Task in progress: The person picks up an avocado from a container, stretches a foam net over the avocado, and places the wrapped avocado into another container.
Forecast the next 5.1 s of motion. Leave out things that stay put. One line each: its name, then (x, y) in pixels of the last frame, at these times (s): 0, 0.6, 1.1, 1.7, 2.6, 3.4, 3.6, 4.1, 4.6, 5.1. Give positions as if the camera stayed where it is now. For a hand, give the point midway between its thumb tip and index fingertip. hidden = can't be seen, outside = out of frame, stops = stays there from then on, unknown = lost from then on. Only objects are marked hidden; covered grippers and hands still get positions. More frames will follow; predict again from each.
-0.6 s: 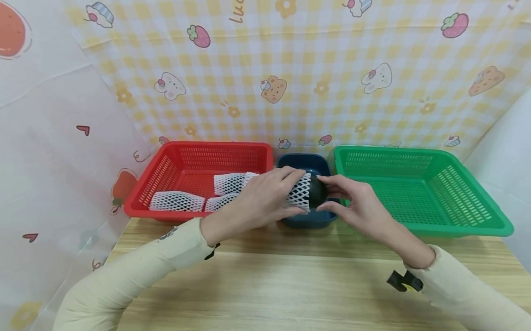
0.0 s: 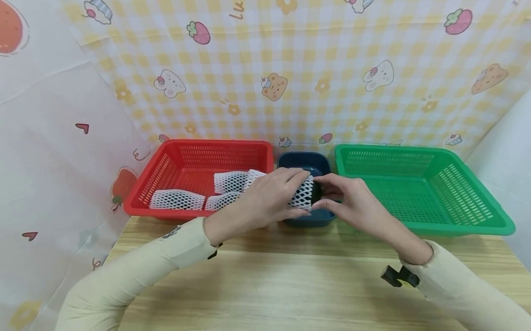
dark avocado: (304, 191) (300, 191) (298, 191) (298, 192) (298, 191) (297, 192) (296, 192) (293, 193) (280, 194) (264, 189)
white foam net sleeve: (287, 188) (287, 188) (287, 186) (288, 187) (294, 190) (295, 192) (294, 192) (291, 193) (280, 195) (264, 189)
left hand: (308, 197) (308, 195) (309, 197) (310, 198) (303, 197) (300, 197) (299, 197) (295, 198) (282, 198) (265, 192)
right hand: (311, 196) (310, 193) (310, 195) (307, 186) (299, 192) (303, 193) (303, 193) (301, 195) (317, 200) (352, 216)

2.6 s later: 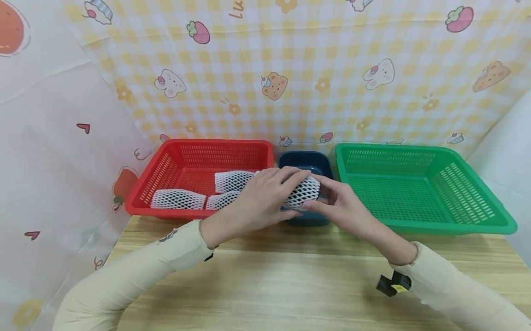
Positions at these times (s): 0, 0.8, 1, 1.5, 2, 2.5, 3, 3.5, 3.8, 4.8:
dark avocado: (299, 190) (297, 192) (296, 192) (293, 192) (280, 193) (264, 188) (245, 183) (224, 172) (213, 167) (192, 174)
white foam net sleeve: (295, 189) (295, 192) (295, 192) (292, 192) (280, 194) (264, 188) (245, 183) (225, 172) (214, 167) (192, 174)
left hand: (303, 196) (301, 196) (299, 196) (296, 197) (283, 197) (265, 192) (248, 186) (227, 175) (215, 169) (198, 173)
right hand: (300, 191) (303, 192) (303, 192) (301, 194) (318, 199) (352, 215) (356, 227) (357, 227) stops

